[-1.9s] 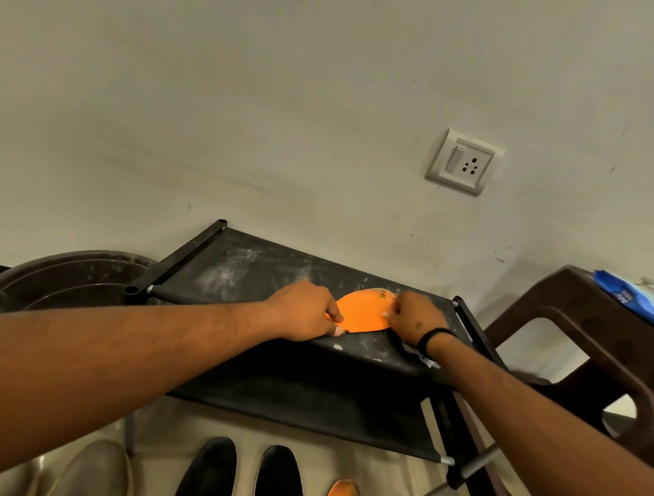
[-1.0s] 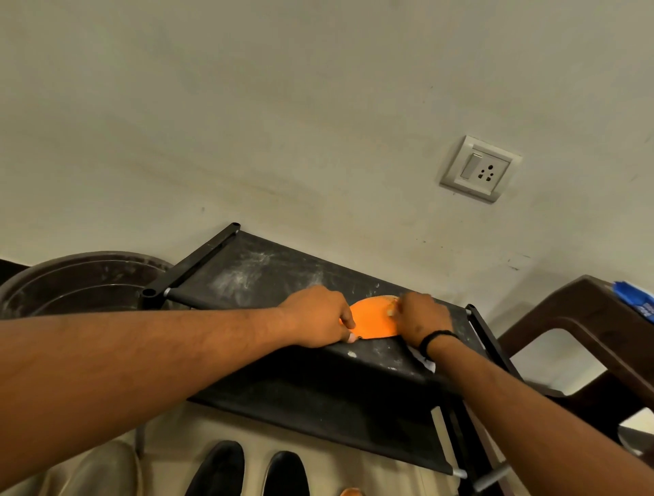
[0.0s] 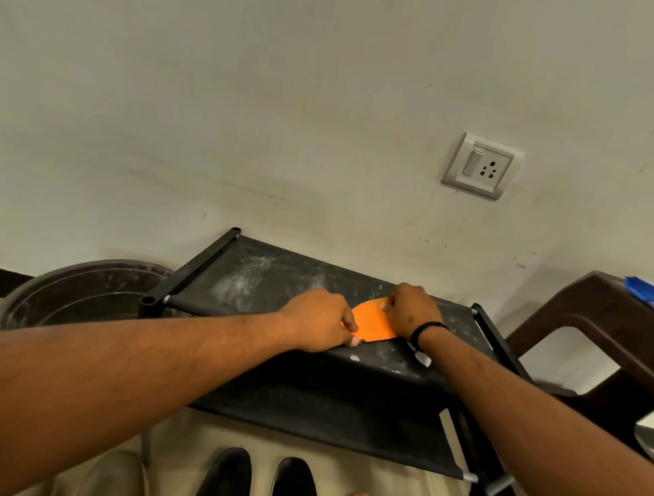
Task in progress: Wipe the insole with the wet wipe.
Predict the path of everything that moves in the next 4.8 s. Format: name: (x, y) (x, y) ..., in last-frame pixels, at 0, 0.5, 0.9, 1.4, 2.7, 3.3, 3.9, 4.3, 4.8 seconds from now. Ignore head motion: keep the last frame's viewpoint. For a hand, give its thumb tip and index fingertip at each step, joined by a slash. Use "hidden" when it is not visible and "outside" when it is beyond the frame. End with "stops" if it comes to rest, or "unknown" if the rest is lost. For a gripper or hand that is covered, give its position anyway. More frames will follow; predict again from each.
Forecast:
white wet wipe: (421, 356) (412, 354) (413, 350) (412, 349) (446, 366) (432, 342) (440, 344) (442, 356) (434, 359)
right hand: (389, 303)/(393, 315) (373, 304)/(372, 313) (391, 296)/(391, 303) (394, 297)/(392, 302) (402, 322)/(401, 332) (419, 290)/(414, 292) (412, 299)/(407, 304) (403, 325)/(401, 330) (393, 334)/(392, 339)

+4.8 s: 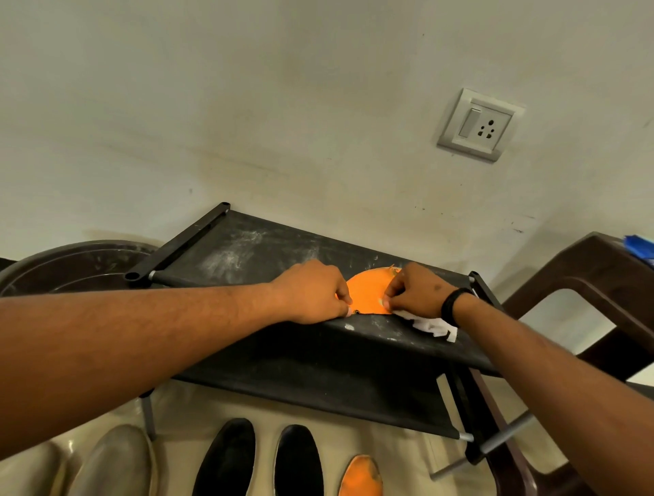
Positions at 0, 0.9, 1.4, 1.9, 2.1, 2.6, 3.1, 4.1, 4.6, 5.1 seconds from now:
orange insole: (363, 292) (359, 297) (356, 305) (362, 294) (367, 294) (365, 294) (362, 295) (357, 295) (449, 299) outside
white wet wipe: (431, 325) (413, 324) (410, 326) (433, 334) (431, 317) (431, 320) (421, 323) (414, 309) (520, 379) outside
left hand: (353, 309)/(352, 304) (352, 310)/(352, 304) (353, 312)/(351, 311) (354, 311)/(352, 307) (354, 311)/(352, 306) (355, 313)/(346, 303) (354, 312)/(344, 300) (356, 298)/(330, 289) (424, 247)/(400, 263) outside
right hand: (390, 303)/(389, 308) (364, 282)/(359, 287) (348, 296)/(348, 305) (377, 302)/(377, 310) (410, 278)/(406, 286) (418, 279)/(415, 287) (390, 272)/(386, 277) (383, 275)/(381, 281) (511, 298)/(487, 293) (636, 466)/(591, 444)

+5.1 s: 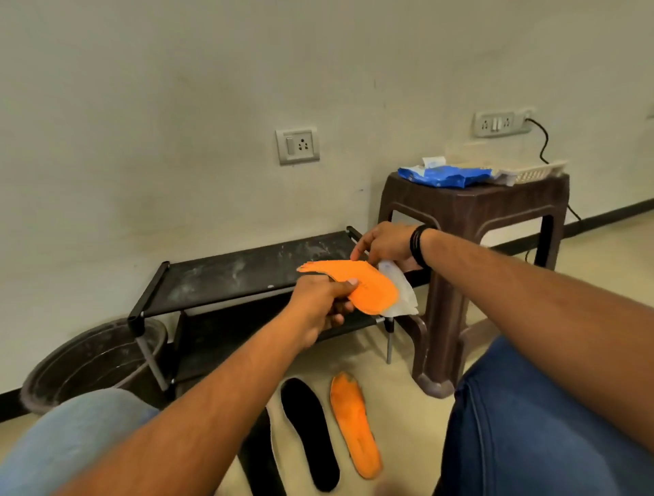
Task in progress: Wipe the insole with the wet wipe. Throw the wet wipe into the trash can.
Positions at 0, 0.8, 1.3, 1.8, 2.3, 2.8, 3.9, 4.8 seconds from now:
orange insole: (356, 282) (393, 370) (387, 404) (390, 408) (385, 409) stops
white wet wipe: (401, 289) (443, 391) (429, 446) (437, 451) (426, 442) (370, 340) (130, 274) (121, 384)
left hand: (357, 289)/(350, 292) (394, 379)/(384, 382) (377, 407)/(377, 409) (382, 416)/(382, 419) (380, 411)/(381, 418) (363, 343)/(358, 346) (105, 269)/(102, 272) (116, 275)/(115, 286)
right hand: (373, 267)/(357, 268) (404, 359)/(395, 355) (395, 390)/(388, 379) (405, 395)/(398, 388) (391, 386)/(388, 384) (333, 307)/(332, 307) (103, 282)/(108, 273) (128, 275)/(128, 275)

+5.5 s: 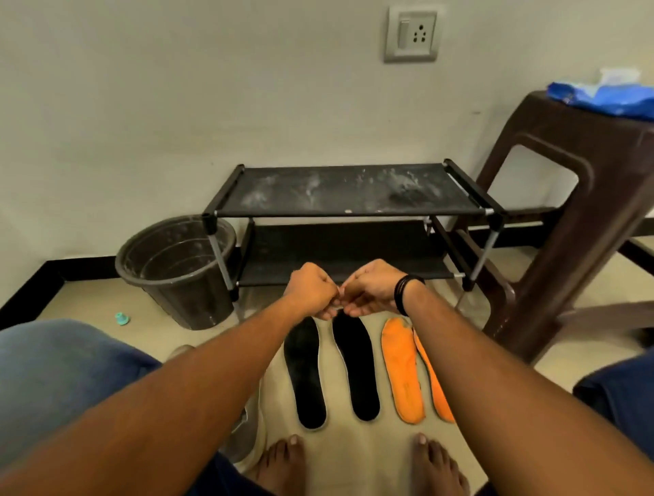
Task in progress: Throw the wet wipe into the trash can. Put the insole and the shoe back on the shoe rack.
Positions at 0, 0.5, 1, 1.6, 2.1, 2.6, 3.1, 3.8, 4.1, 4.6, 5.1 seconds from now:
black insole with white edge: (305, 372) (305, 372) (306, 360) (316, 350) (307, 290) (234, 153) (251, 173) (260, 188) stops
black insole with white edge: (358, 365) (358, 365) (353, 354) (346, 339) (339, 277) (310, 149) (300, 163) (303, 186) (303, 185) (303, 178) (303, 178)
left hand: (333, 290)/(338, 298) (323, 350)/(324, 349) (321, 388)/(287, 359) (314, 357)/(307, 355) (301, 257)/(292, 277) (219, 126)/(210, 146) (238, 183)/(236, 186) (245, 194)/(239, 195) (244, 195)/(235, 196) (337, 180)/(333, 189) (410, 313)/(405, 316)
right hand: (349, 301)/(343, 300) (366, 362)/(372, 360) (360, 379)/(376, 346) (353, 345)/(354, 345) (326, 250)/(327, 256) (333, 141)/(327, 151) (312, 172)/(315, 161) (314, 192)/(320, 191) (315, 191)/(321, 192) (347, 163)/(346, 170) (435, 306)/(435, 315)

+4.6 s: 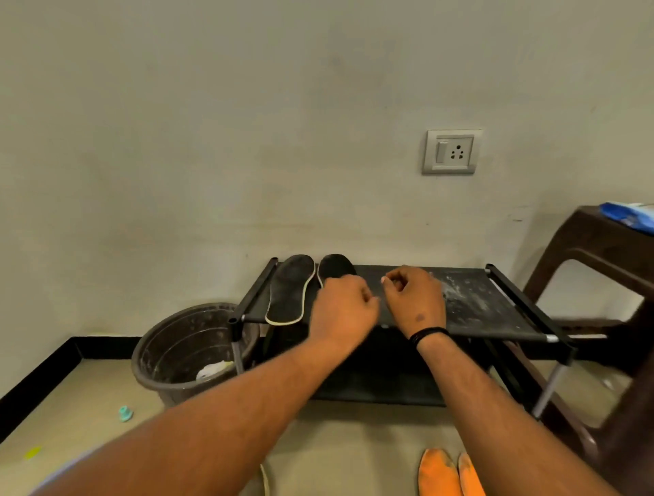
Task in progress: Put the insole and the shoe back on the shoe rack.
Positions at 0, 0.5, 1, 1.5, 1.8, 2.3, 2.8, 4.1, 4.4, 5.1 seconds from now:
orange insole: (470, 478) (470, 478) (490, 495) outside outside (558, 361) (478, 273) (448, 294) (448, 295) (443, 285)
orange insole: (438, 476) (438, 476) outside outside outside (447, 360) (409, 288) (407, 294) stops
left hand: (376, 297)/(371, 307) (462, 467)/(455, 469) outside outside (419, 470)/(417, 471) (422, 319)/(417, 326) (395, 283)/(388, 284) (392, 306)/(387, 305) (388, 301)/(386, 297) (239, 358)/(240, 362)
right hand: (386, 277)/(385, 283) (495, 461)/(495, 473) outside outside (488, 465)/(489, 473) (529, 305)/(519, 321) (503, 273)/(482, 271) (469, 298)/(460, 286) (468, 288)/(462, 279) (247, 343)/(247, 343)

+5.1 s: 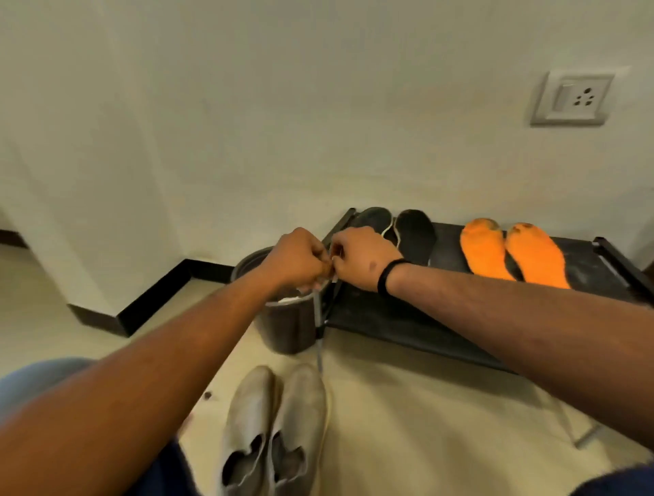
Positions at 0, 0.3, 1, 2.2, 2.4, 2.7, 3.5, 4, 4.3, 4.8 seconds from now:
grey slip-on shoe: (248, 432) (248, 432) (235, 446) (432, 407) (447, 390) (445, 360) (439, 305) (437, 302) (435, 306) (427, 321)
grey slip-on shoe: (297, 433) (297, 433) (291, 438) (516, 414) (527, 404) (508, 368) (490, 316) (488, 313) (486, 311) (482, 331)
left hand: (322, 281)/(323, 284) (252, 422)/(251, 417) (231, 481)/(240, 453) (442, 389)/(443, 356) (450, 374)/(450, 335) (439, 332)/(443, 314) (441, 331)/(448, 309) (442, 325)/(450, 301) (427, 321)/(435, 303) (270, 332)/(276, 335)
right hand: (330, 269)/(330, 270) (267, 416)/(273, 407) (287, 479)/(286, 472) (500, 384)/(490, 372) (511, 366)/(502, 356) (498, 333)/(488, 326) (484, 337)/(481, 334) (472, 327)/(476, 313) (456, 309)/(461, 297) (286, 320)/(277, 322)

